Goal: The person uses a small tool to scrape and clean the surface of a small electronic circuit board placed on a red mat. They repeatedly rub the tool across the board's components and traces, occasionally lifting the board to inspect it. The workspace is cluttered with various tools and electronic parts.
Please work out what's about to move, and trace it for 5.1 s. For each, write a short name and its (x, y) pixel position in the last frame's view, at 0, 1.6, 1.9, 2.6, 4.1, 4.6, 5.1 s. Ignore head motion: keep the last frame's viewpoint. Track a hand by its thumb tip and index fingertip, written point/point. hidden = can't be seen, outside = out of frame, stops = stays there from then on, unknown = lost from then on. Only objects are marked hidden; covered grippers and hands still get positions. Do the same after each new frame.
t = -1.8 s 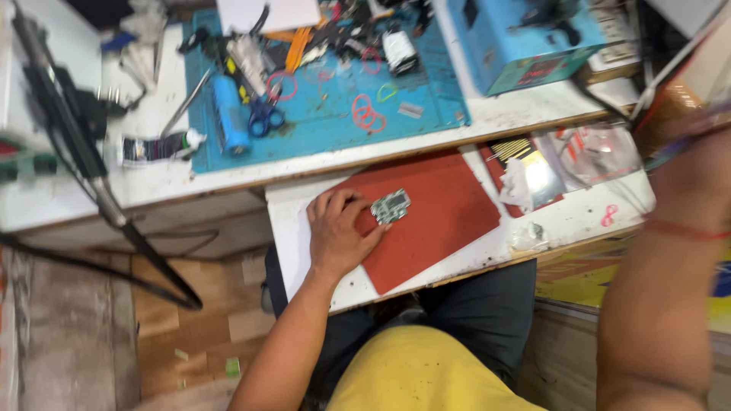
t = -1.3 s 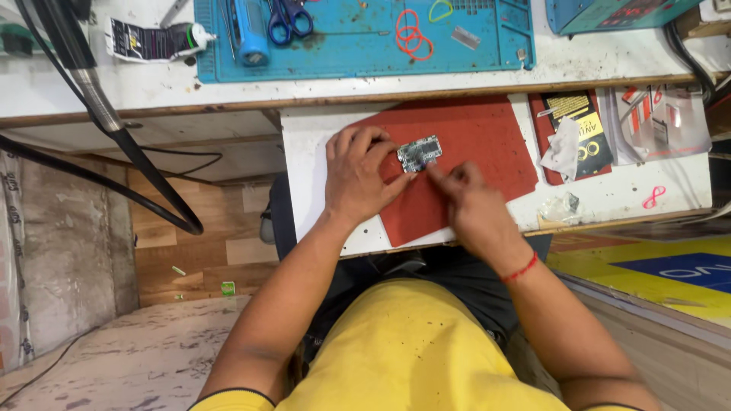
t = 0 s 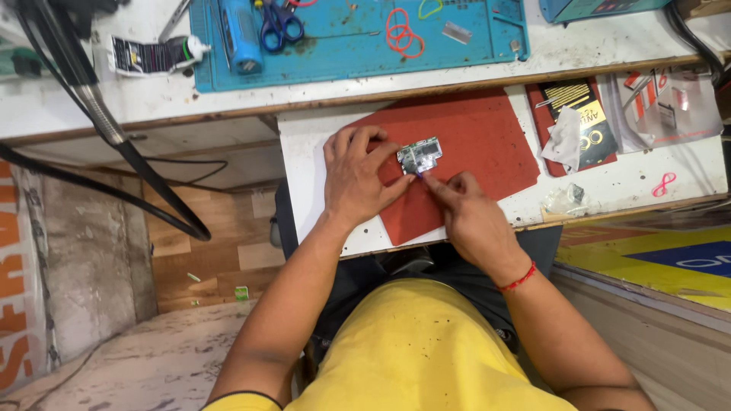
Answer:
purple-handled cleaning brush: (419, 174) outside outside (432, 147) (433, 147) (406, 160) (427, 148)
small green circuit board: (419, 156) (418, 151) (418, 143) (415, 143) (378, 167) stops
right hand: (449, 204)/(426, 178) outside outside (453, 184)/(431, 152) (448, 176)/(435, 153) (427, 176)/(424, 165) (441, 176)/(431, 154)

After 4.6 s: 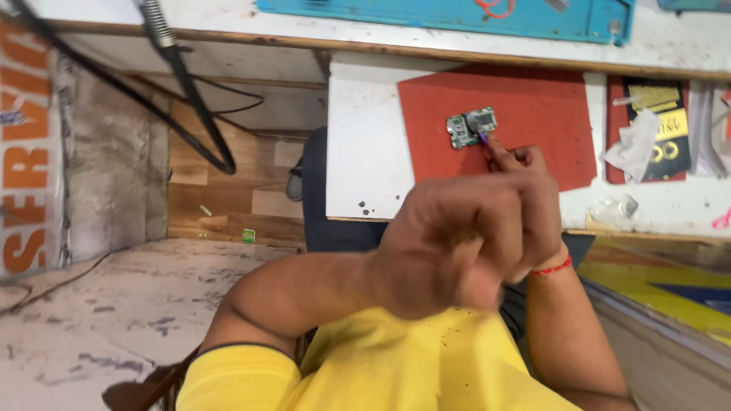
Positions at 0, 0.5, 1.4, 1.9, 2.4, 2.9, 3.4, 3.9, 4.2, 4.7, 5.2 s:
purple-handled cleaning brush: (482, 136) (511, 127) (501, 137) (482, 135) (486, 142) (489, 141) (496, 138) (490, 128) (506, 132) (506, 132) (497, 137)
small green circuit board: (471, 127) (471, 127) (499, 121) (499, 122) (497, 123) (503, 120) (501, 119) (501, 113) (505, 118) stops
right hand: (500, 157)/(499, 145) (516, 161)/(514, 134) (527, 178)/(508, 136) (520, 163)/(500, 128) (514, 177)/(504, 141) (520, 178)/(508, 138) (527, 172)/(515, 132) (518, 167)/(505, 125) (528, 171)/(516, 128) (525, 166)/(509, 126) (525, 167)/(510, 129)

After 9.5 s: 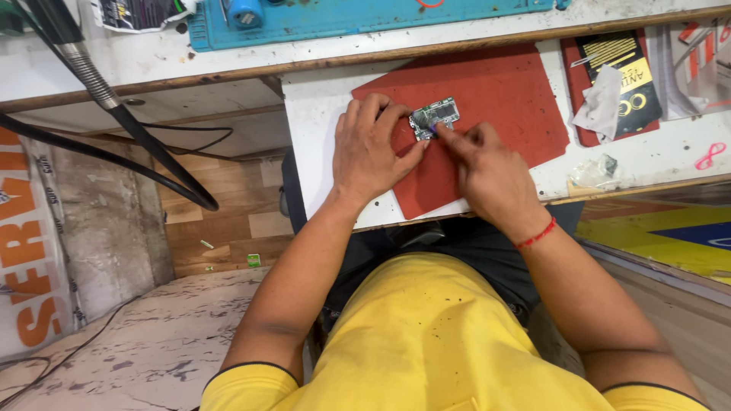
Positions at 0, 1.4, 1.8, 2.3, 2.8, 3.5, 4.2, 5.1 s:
purple-handled cleaning brush: (434, 127) (437, 134) (462, 109) (444, 107) (456, 112) (454, 114) (433, 142) (453, 109)
right hand: (467, 147)/(447, 119) (473, 165)/(448, 129) (485, 161)/(460, 122) (467, 156)/(450, 119) (476, 158)/(450, 122) (476, 158)/(451, 125) (464, 166)/(447, 135) (468, 159)/(450, 125)

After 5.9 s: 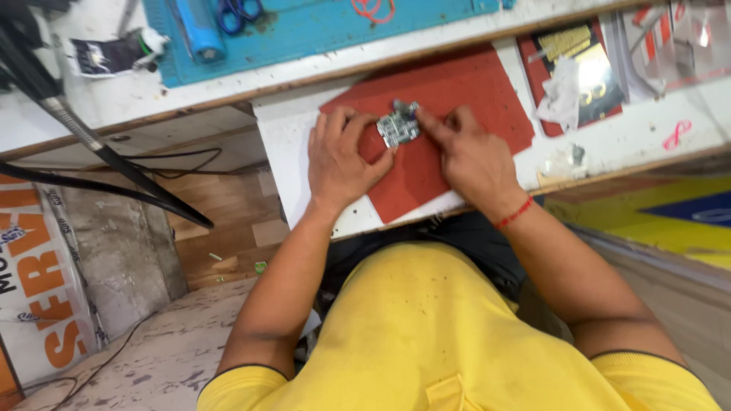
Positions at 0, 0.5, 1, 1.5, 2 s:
purple-handled cleaning brush: (412, 112) (406, 123) (412, 127) (398, 132) (407, 131)

